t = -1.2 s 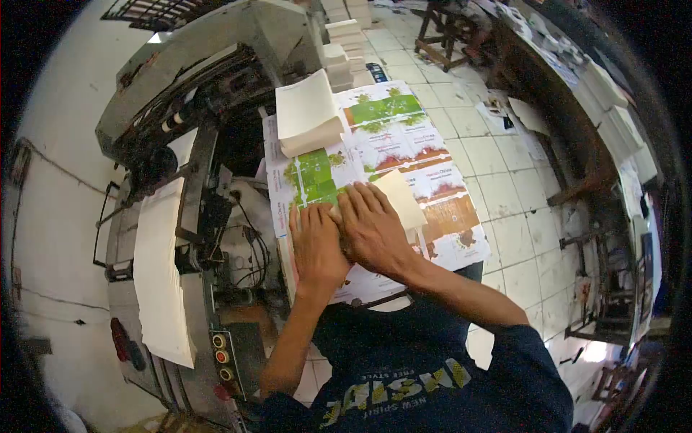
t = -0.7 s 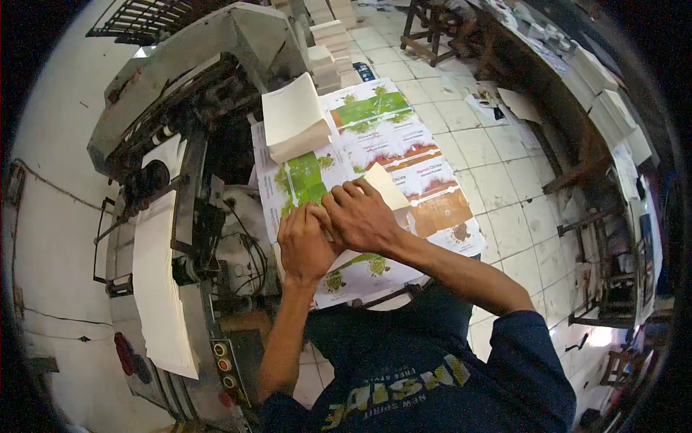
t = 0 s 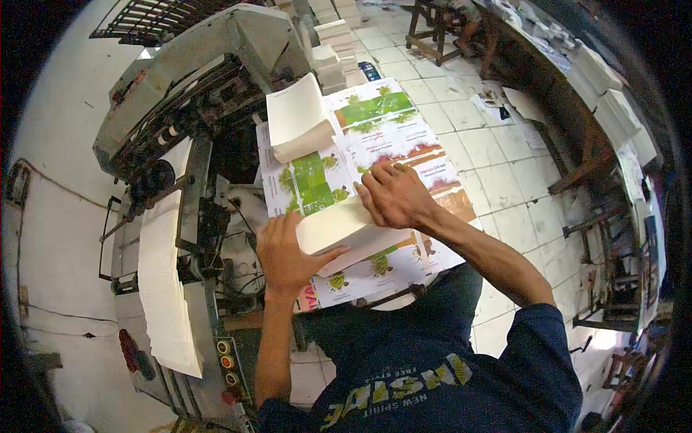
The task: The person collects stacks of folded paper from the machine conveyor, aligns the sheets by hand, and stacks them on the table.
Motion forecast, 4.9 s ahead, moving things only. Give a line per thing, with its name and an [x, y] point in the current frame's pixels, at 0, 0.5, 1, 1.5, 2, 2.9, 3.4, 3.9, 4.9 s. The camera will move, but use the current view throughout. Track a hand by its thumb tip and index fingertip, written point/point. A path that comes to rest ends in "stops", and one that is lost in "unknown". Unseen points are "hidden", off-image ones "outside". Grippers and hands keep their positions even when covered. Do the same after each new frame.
stack of cream folded paper: [348, 228] [355, 229] [349, 214] [345, 213] [344, 206] [298, 150] [279, 103] [278, 103] [286, 103]
left hand: [345, 242]/[304, 225] [383, 238]/[350, 189] [318, 223]/[317, 208] [347, 240]/[337, 230] [338, 243]/[331, 234] [288, 172]/[281, 172] [267, 100]/[271, 110] [266, 107]/[274, 115] [277, 102]/[257, 104]
right hand: [365, 189]/[369, 184] [360, 197]/[371, 185] [389, 257]/[388, 199] [371, 242]/[382, 210] [381, 236]/[384, 212] [332, 160]/[338, 141] [293, 93]/[307, 99] [288, 96]/[307, 102] [440, 148]/[451, 167]

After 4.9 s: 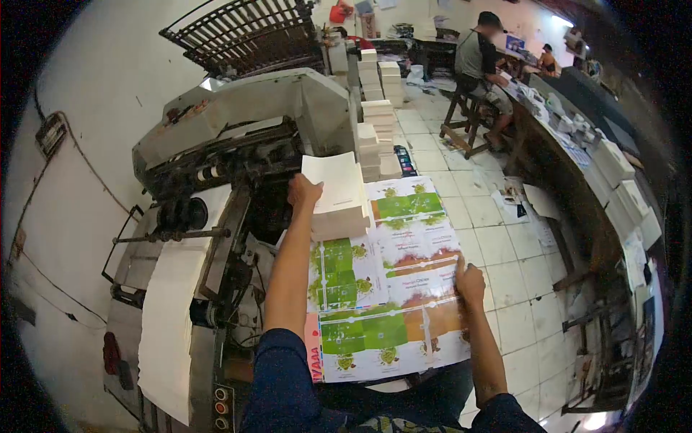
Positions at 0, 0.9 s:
left hand: [323, 182]/[304, 177] [290, 167]/[274, 168]

